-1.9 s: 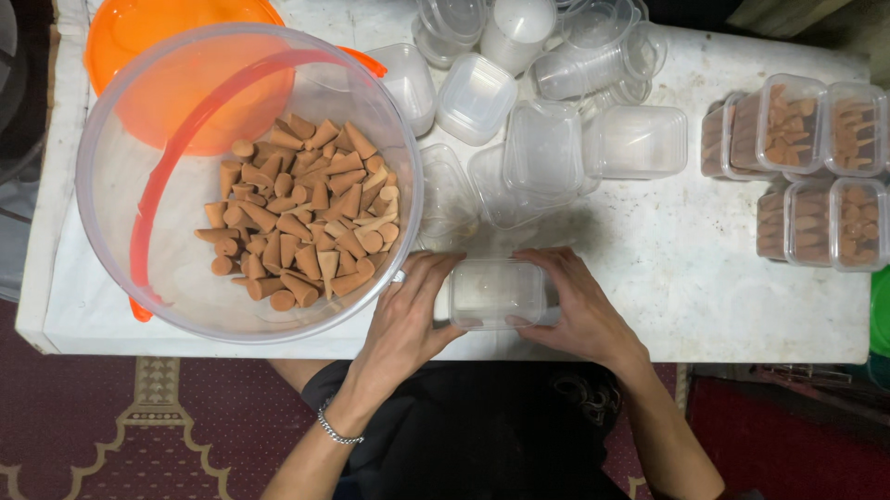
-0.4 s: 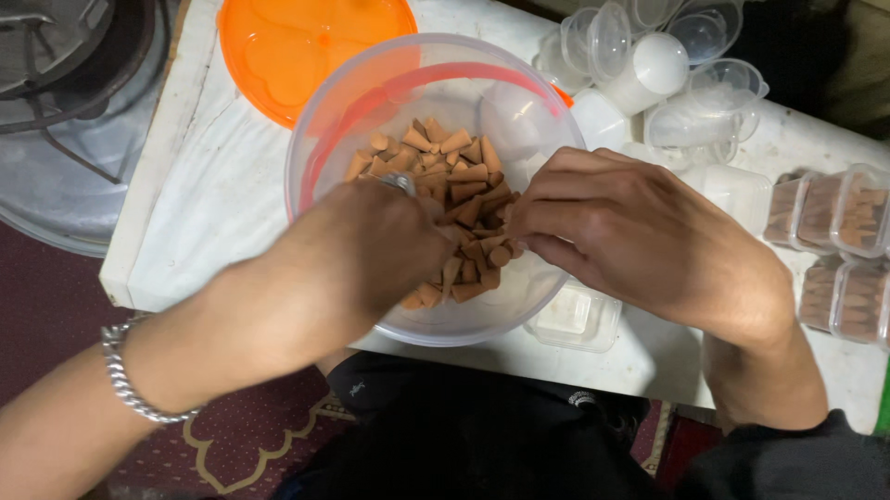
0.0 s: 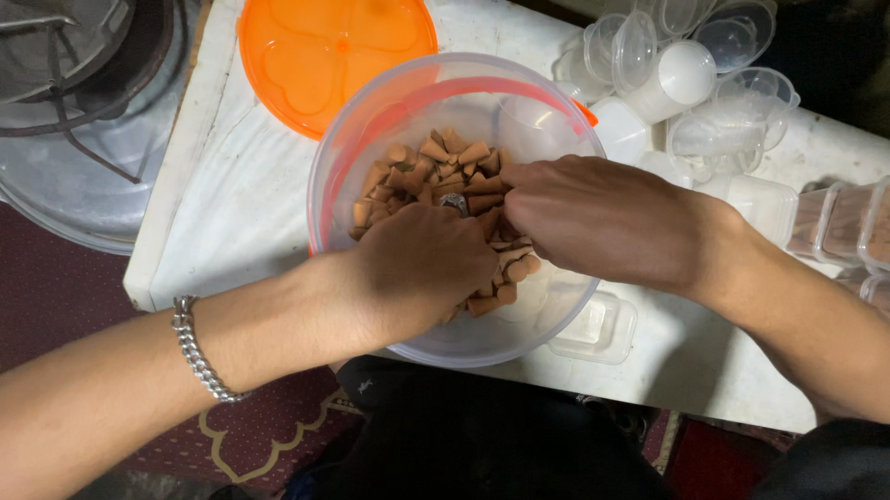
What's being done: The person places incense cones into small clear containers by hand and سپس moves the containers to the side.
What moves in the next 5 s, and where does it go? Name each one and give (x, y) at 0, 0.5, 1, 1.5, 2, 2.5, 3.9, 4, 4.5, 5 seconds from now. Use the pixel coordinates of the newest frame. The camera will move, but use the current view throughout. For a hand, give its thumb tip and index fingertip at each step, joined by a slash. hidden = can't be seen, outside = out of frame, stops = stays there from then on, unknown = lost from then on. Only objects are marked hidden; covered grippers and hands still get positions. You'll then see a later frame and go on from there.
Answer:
brown incense cone: hidden hidden hidden (441, 269) (639, 378) hidden (565, 298) stops
brown incense cone: hidden hidden hidden (539, 244) (723, 327) (652, 343) (588, 304) (586, 303) (593, 309) (582, 306)
left hand: (449, 275)/(451, 285) (465, 284)/(462, 302) (441, 255)/(488, 237) (403, 282)/(405, 286) (678, 417)/(703, 404) (619, 342)/(612, 331) (578, 335)/(576, 315) (576, 343)/(576, 327) (613, 428)/(597, 423) (506, 370)/(471, 337)
right hand: (573, 215)/(580, 245) (534, 234)/(549, 256) (493, 248)/(510, 256) (543, 257)/(526, 238) (741, 352)/(733, 325) (660, 348)/(653, 337) (603, 306)/(601, 307) (599, 305)/(597, 306) (603, 322)/(612, 308) (620, 256)/(631, 242)

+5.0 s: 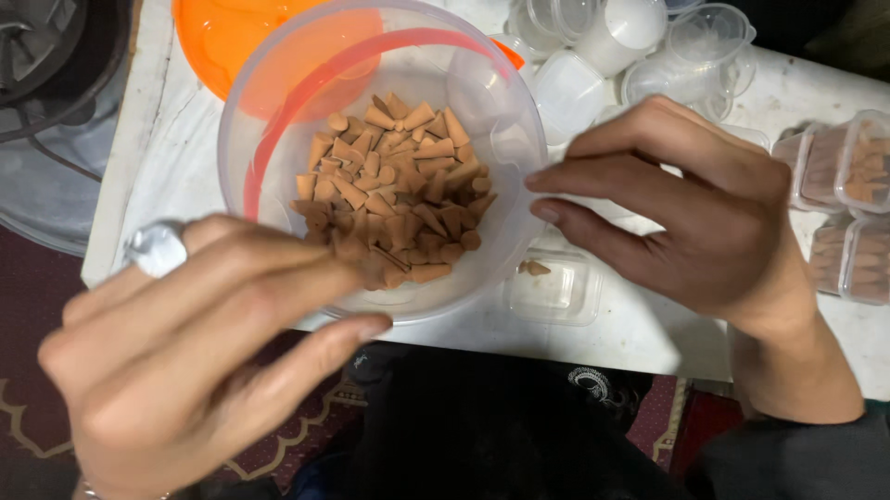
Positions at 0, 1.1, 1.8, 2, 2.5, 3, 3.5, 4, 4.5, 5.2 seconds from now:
brown incense cone: hidden hidden hidden hidden hidden hidden hidden (471, 211) (735, 418) hidden
brown incense cone: hidden hidden hidden hidden hidden hidden hidden (599, 225) (696, 286) (586, 276)
left hand: (389, 306)/(352, 276) (339, 253)/(351, 266) (341, 196)/(335, 191) (295, 180)/(332, 182) (326, 168)/(332, 189) (324, 215)/(338, 235) (305, 191)/(340, 199) (440, 220)/(436, 216) (682, 403)/(705, 378) (587, 279)/(570, 280)
right hand: (530, 193)/(538, 176) (467, 127)/(461, 153) (439, 154)/(466, 160) (443, 145)/(433, 130) (450, 159)/(445, 146) (445, 163)/(437, 150) (459, 168)/(449, 163) (633, 250)/(603, 215) (733, 316)/(726, 287) (594, 281)/(588, 283)

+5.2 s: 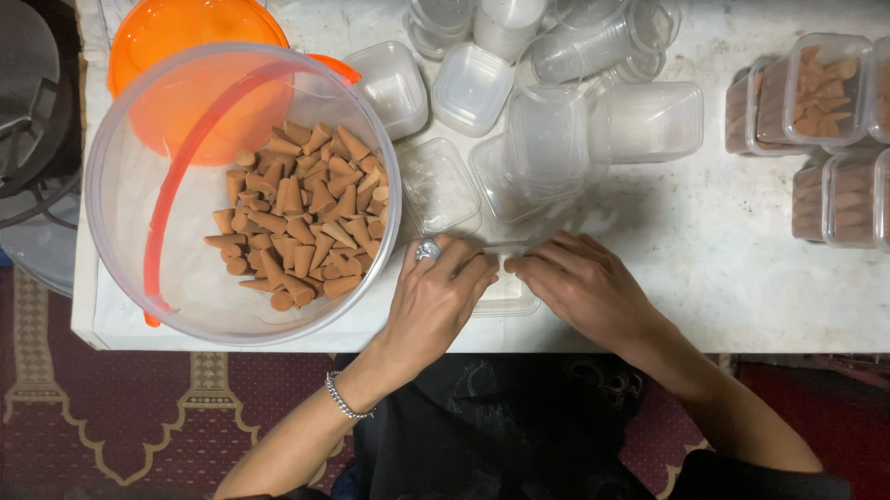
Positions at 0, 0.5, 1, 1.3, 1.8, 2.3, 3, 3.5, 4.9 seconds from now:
left hand: (501, 268)/(488, 272) (482, 267)/(502, 257) (486, 263)/(507, 244) (492, 262)/(506, 245) (493, 255)/(502, 255) (487, 255)/(500, 254) (498, 266)/(491, 250) (333, 419)/(315, 404) (298, 247)/(288, 254)
right hand: (519, 268)/(514, 271) (522, 263)/(522, 271) (520, 258)/(518, 265) (519, 260)/(518, 264) (523, 255)/(523, 257) (520, 255)/(519, 255) (518, 259)/(517, 253) (495, 251)/(496, 239) (337, 247)/(355, 230)

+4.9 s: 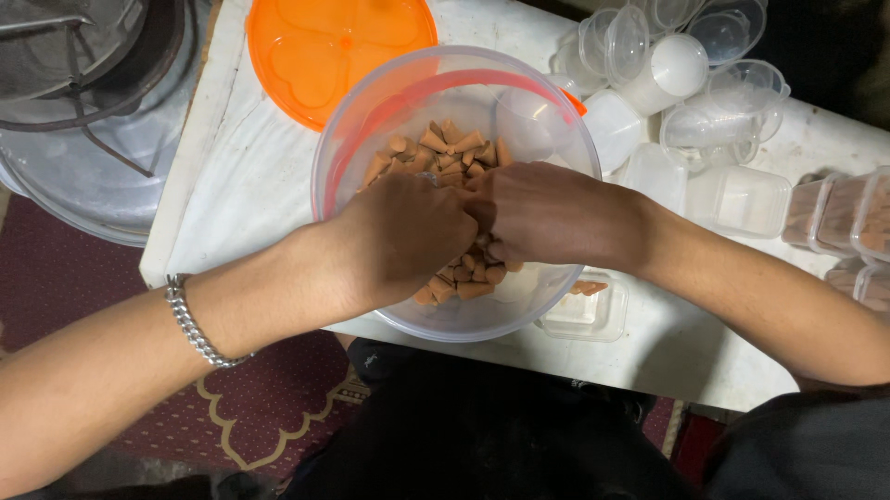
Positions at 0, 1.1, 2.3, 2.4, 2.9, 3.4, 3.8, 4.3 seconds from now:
brown incense cone: hidden hidden (638, 407) (616, 364) (586, 316) (581, 319) (586, 321) (589, 315)
tan incense cone: hidden (615, 211) (632, 328) (618, 325) (593, 321) (600, 327) (599, 332) (612, 327)
left hand: (431, 239)/(422, 244) (458, 224)/(456, 239) (622, 418)/(652, 360) (603, 372)/(631, 340) (588, 325)/(600, 303) (584, 328)/(593, 309) (585, 325)/(594, 310) (583, 317)/(599, 313)
right hand: (484, 251)/(503, 239) (619, 229)/(628, 207) (659, 346)/(646, 325) (637, 342)/(628, 321) (602, 325)/(596, 326) (608, 332)/(600, 326) (611, 341)/(602, 335) (629, 335)/(619, 329)

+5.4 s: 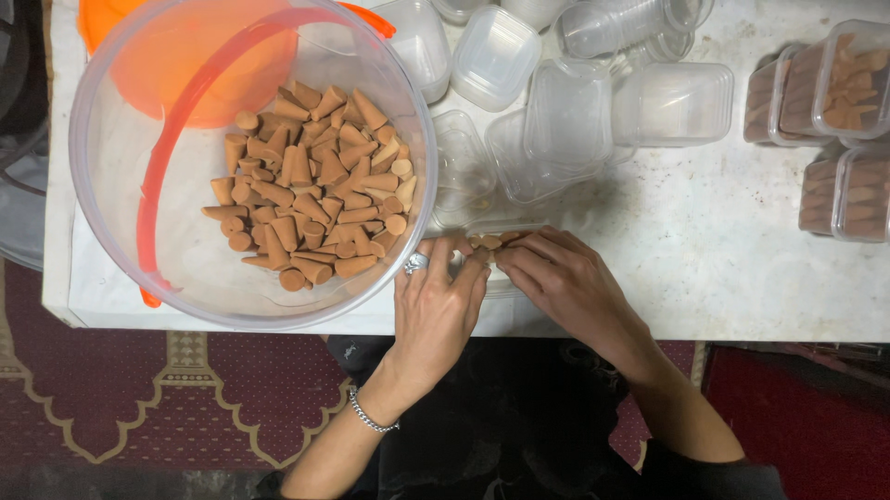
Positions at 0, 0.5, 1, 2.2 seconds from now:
brown incense cone: (481, 257) (471, 265) (467, 270) hidden
left hand: (482, 268)/(485, 258) (466, 276)/(479, 248) (460, 274)/(476, 232) (459, 276)/(472, 238)
right hand: (501, 256)/(502, 271) (494, 264)/(495, 268) (483, 276)/(485, 277) (490, 275)/(489, 284)

